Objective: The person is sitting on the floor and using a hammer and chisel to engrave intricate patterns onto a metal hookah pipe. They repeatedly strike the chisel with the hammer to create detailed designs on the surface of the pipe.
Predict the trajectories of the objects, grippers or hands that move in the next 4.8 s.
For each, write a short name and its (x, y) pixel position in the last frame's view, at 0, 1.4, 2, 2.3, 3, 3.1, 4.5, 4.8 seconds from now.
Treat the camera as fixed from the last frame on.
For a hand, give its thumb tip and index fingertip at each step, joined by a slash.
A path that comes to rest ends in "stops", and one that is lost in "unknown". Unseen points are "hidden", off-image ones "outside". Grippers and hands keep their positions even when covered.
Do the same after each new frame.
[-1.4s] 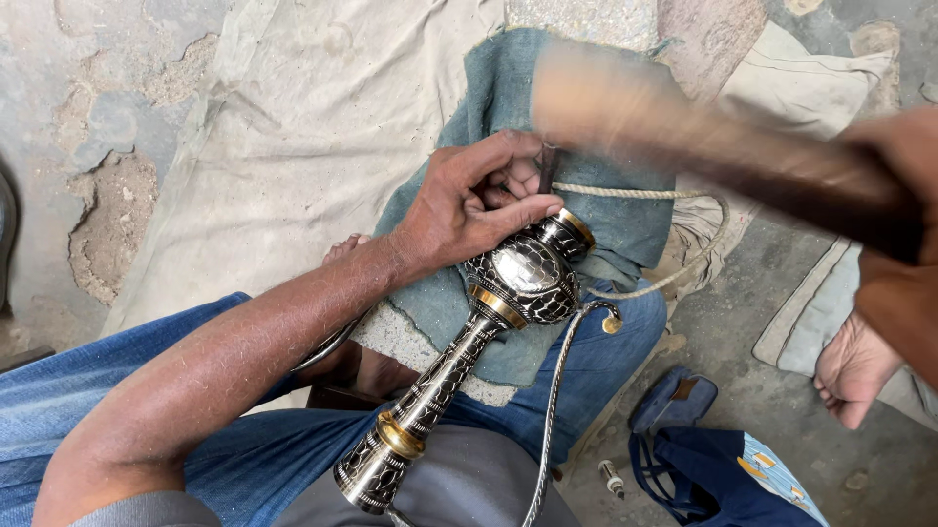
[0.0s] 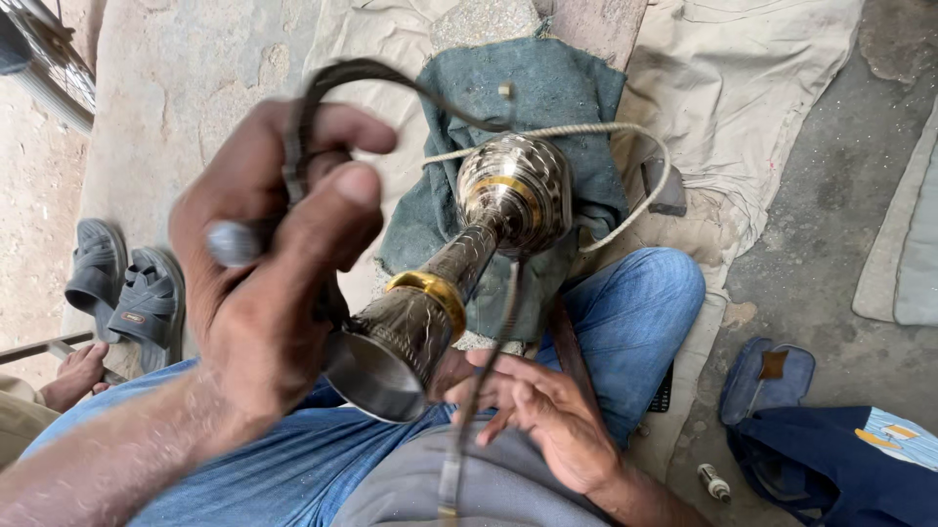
engraved metal hookah pipe with spout and handle: (462, 263) (486, 307) (490, 294) stops
small metal chisel: (237, 243) (560, 155) (547, 163) (549, 158) (563, 163) (561, 164) (564, 171) (532, 144)
wooden stick mallet: (572, 351) hidden (669, 326) (771, 315) (721, 182) (757, 164) (747, 230) (828, 269)
left hand: (341, 208)/(359, 179) (550, 190)/(552, 169) (547, 198)/(549, 158) (544, 195)/(555, 143) (549, 195)/(562, 150) (550, 196)/(563, 151) (547, 197)/(569, 151) (532, 180)/(536, 131)
right hand: (520, 383)/(478, 359) (557, 291)/(556, 250) (628, 328)/(670, 288) (691, 333)/(744, 284) (728, 237)/(715, 176) (743, 252)/(735, 174) (752, 282)/(774, 201) (771, 268)/(831, 211)

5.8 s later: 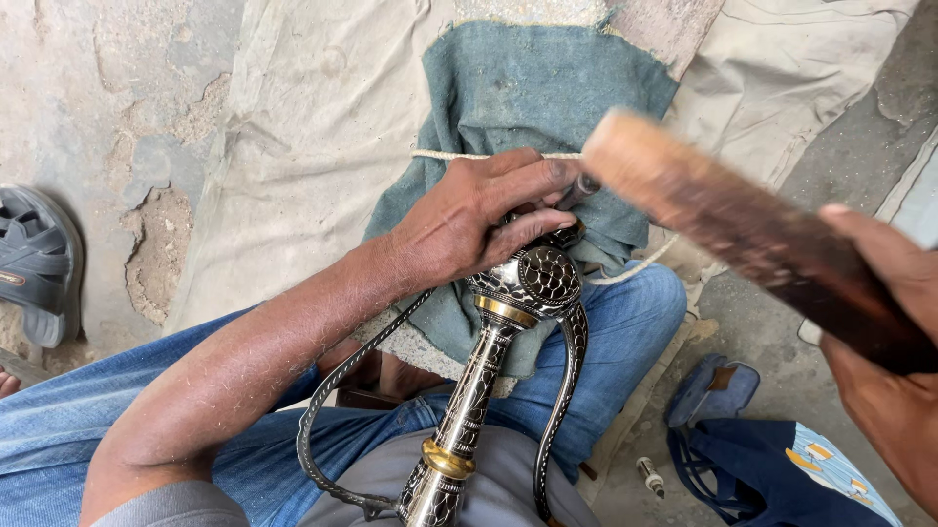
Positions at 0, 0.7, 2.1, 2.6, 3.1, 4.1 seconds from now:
small metal chisel: (579, 190) (574, 193) (585, 193) (544, 163) stops
wooden stick mallet: (762, 242) (763, 240) (914, 352) (861, 380) (759, 152) (739, 159)
left hand: (570, 230)/(586, 174) (569, 230)/(586, 170) (565, 231)/(590, 172) (550, 213)/(527, 184) stops
right hand: (822, 310)/(841, 235) (916, 304)/(888, 267) (825, 318)/(853, 296) (881, 309)/(896, 301) (825, 246)/(834, 161) (817, 235)/(816, 174)

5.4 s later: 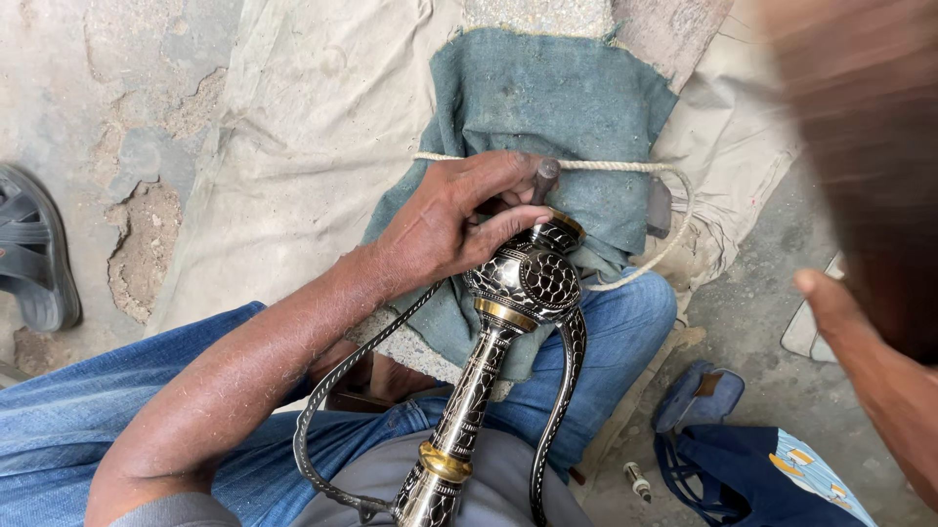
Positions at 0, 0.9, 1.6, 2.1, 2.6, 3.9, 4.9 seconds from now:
small metal chisel: (542, 181) (621, 226) (627, 245) (631, 246) (602, 240) (609, 218) (612, 278)
wooden stick mallet: (872, 161) (793, 330) (792, 304) (797, 316) (661, 315) (623, 361) (683, 354)
left hand: (544, 226)/(550, 178) (604, 261)/(609, 228) (600, 266)/(621, 235) (604, 266)/(629, 237) (596, 275)/(594, 254) (590, 257)/(608, 232) (567, 246)/(620, 251)
right hand: (812, 300)/(837, 206) (690, 403)/(742, 369) (708, 374)/(753, 368) (713, 377)/(757, 364) (621, 373)/(653, 358) (543, 402)/(553, 380) (638, 394)/(674, 368)

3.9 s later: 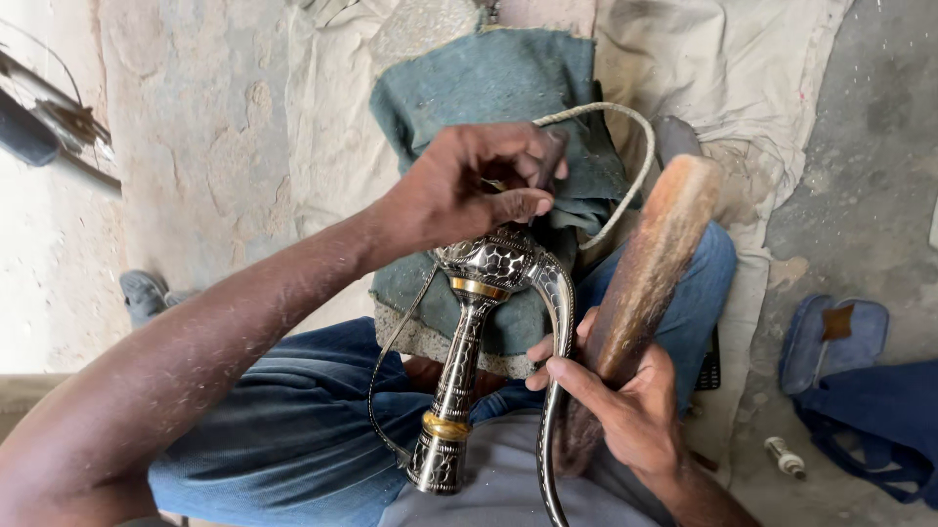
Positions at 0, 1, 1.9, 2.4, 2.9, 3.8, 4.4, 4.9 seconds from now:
small metal chisel: (547, 165) (591, 221) (587, 213) (588, 216) (587, 213) (569, 182) (541, 183) (562, 201)
wooden stick mallet: (638, 300) (732, 279) (672, 267) (686, 262) (752, 262) (734, 276) (742, 251) (760, 235)
left hand: (543, 206)/(553, 179) (537, 206)/(592, 193) (559, 226)/(591, 194) (554, 225)/(586, 199) (554, 226)/(584, 200) (558, 192)/(572, 172) (530, 218)/(541, 185) (537, 222)/(563, 187)
right hand: (563, 360)/(571, 337) (693, 336)/(726, 297) (691, 320)/(714, 292) (685, 313)/(714, 270) (683, 311)/(712, 286) (668, 329)/(697, 291) (691, 318)/(722, 287) (703, 282)/(734, 252)

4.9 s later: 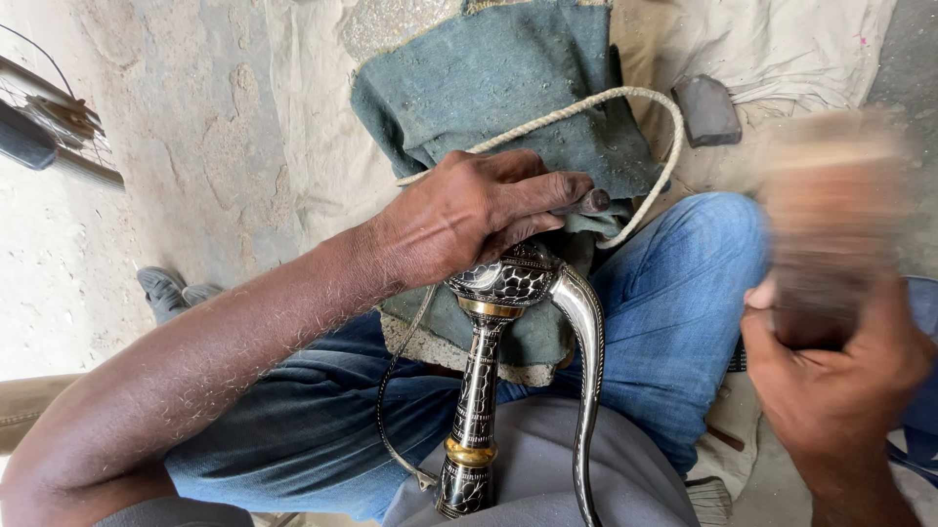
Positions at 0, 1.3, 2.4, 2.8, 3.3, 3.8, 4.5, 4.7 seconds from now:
small metal chisel: (586, 203) (590, 201) (556, 180) (548, 184) (552, 177) (554, 187) (549, 175) (559, 181)
wooden stick mallet: (828, 234) (870, 272) (790, 213) (728, 200) (862, 150) (907, 247) (886, 163) (817, 175)
left hand: (558, 230)/(587, 187) (560, 227)/(593, 185) (543, 219)/(556, 176) (539, 223)/(557, 169) stops
right hand: (754, 287)/(794, 255) (749, 278)/(787, 256) (761, 290)/(807, 253) (786, 276)/(820, 223) (761, 257)/(793, 177) (782, 253)/(835, 201) (800, 277)/(843, 236) (790, 263)/(829, 223)

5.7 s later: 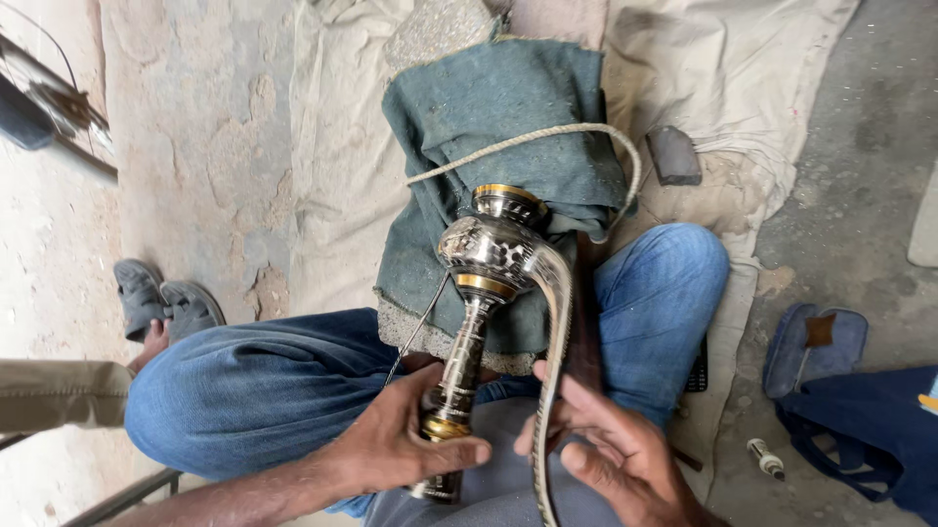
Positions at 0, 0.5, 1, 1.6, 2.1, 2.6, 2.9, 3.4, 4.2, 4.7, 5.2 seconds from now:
engraved metal hookah pipe with spout and handle: (476, 315) (430, 282) (482, 311) (516, 311) stops
small metal chisel: (415, 285) (340, 336) (345, 334) (350, 332) (435, 125) (508, 165) (514, 183) (511, 186) (516, 188) (520, 191) (511, 195)
wooden stick mallet: (586, 325) (586, 325) hidden hidden hidden (684, 323) (816, 281) (843, 117) (777, 150) (894, 106) (709, 204)
left hand: (481, 451)/(474, 386) (340, 342)/(435, 340) (460, 433)/(501, 398) (356, 362)/(364, 334) (438, 167)/(443, 160) (509, 202)/(518, 155) (501, 211)/(518, 163) (497, 211)/(517, 166) (501, 212)/(520, 171) stops
right hand: (560, 438)/(544, 366) (531, 417)/(520, 372) (556, 386)/(562, 325) (614, 332)/(609, 308) (609, 242)/(606, 211) (652, 365)/(676, 339) (672, 326)/(706, 296) (779, 236)/(792, 166) (783, 220)/(766, 182) (827, 238)/(843, 171) (809, 241)/(796, 187)

